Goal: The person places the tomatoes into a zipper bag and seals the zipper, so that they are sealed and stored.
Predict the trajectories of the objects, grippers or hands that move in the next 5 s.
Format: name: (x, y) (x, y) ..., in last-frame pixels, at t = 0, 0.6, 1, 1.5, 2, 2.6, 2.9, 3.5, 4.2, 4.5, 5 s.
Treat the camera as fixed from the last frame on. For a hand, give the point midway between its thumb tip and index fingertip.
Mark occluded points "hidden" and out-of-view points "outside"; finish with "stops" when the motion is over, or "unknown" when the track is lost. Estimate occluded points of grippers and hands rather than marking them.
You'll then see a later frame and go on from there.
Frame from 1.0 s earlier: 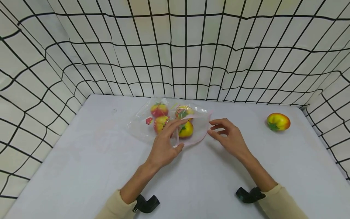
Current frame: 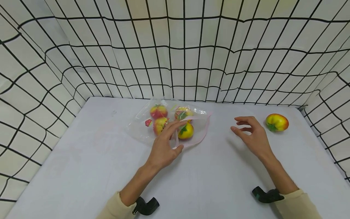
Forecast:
yellow-red tomato: (277, 123) (277, 123) (277, 123) (277, 123) (277, 123) (277, 122) (277, 122) (277, 123) (260, 124) (254, 125) (247, 125)
right hand: (226, 124) (242, 119) (249, 119) (258, 118) (267, 118) (271, 120) (269, 121) (273, 122) (256, 123) (251, 125) (243, 125)

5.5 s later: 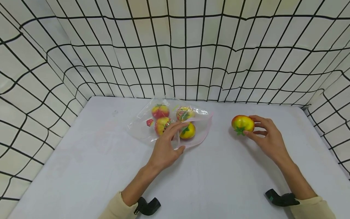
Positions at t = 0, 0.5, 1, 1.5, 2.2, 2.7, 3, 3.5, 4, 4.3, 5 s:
yellow-red tomato: (243, 125) (237, 125) (229, 126) (223, 128) (214, 128) (211, 128) (210, 127) (207, 128) (201, 128) (198, 128) (191, 123)
right hand: (239, 125) (233, 125) (227, 126) (221, 128) (212, 127) (209, 128) (208, 127) (205, 128) (200, 128) (197, 130) (191, 132)

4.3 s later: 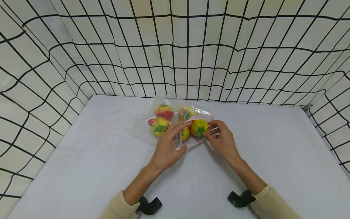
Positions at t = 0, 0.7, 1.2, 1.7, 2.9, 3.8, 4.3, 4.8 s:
clear plastic zipper bag: (172, 122) (171, 122) (172, 123) (172, 123) (177, 121) (183, 120) (189, 120) (189, 121)
yellow-red tomato: (199, 128) (193, 123) (193, 122) (193, 122) (195, 125) (200, 125) (205, 125) (205, 126)
left hand: (182, 136) (183, 136) (183, 138) (183, 141) (173, 141) (168, 134) (170, 132) (172, 132)
right hand: (199, 129) (192, 131) (202, 128) (206, 122) (209, 123) (216, 124) (222, 125) (223, 125)

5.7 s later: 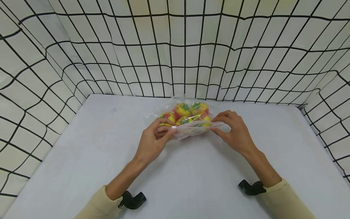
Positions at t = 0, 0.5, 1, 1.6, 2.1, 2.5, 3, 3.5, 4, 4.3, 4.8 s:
right hand: (205, 126) (196, 127) (196, 128) (193, 128) (181, 130) (175, 130) (171, 132) (172, 132) (176, 133) (177, 133) (179, 133)

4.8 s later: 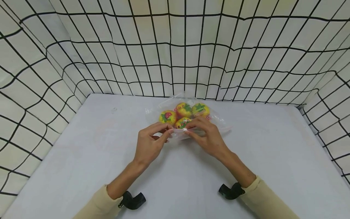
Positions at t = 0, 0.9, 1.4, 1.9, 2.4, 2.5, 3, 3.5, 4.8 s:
left hand: (167, 130) (166, 129) (165, 129) (165, 129) (170, 129) (173, 130) (179, 133) (177, 133) (174, 133)
right hand: (179, 132) (184, 131) (186, 131) (188, 131) (189, 131) (189, 130) (188, 131) (188, 132) (192, 131)

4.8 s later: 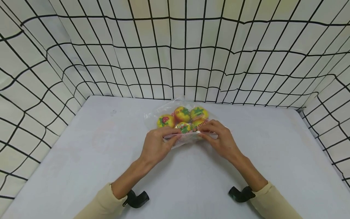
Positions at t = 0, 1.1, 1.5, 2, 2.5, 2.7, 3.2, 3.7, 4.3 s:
right hand: (192, 134) (197, 134) (198, 134) (200, 133) (202, 133) (203, 133) (205, 133) (206, 133) (208, 132)

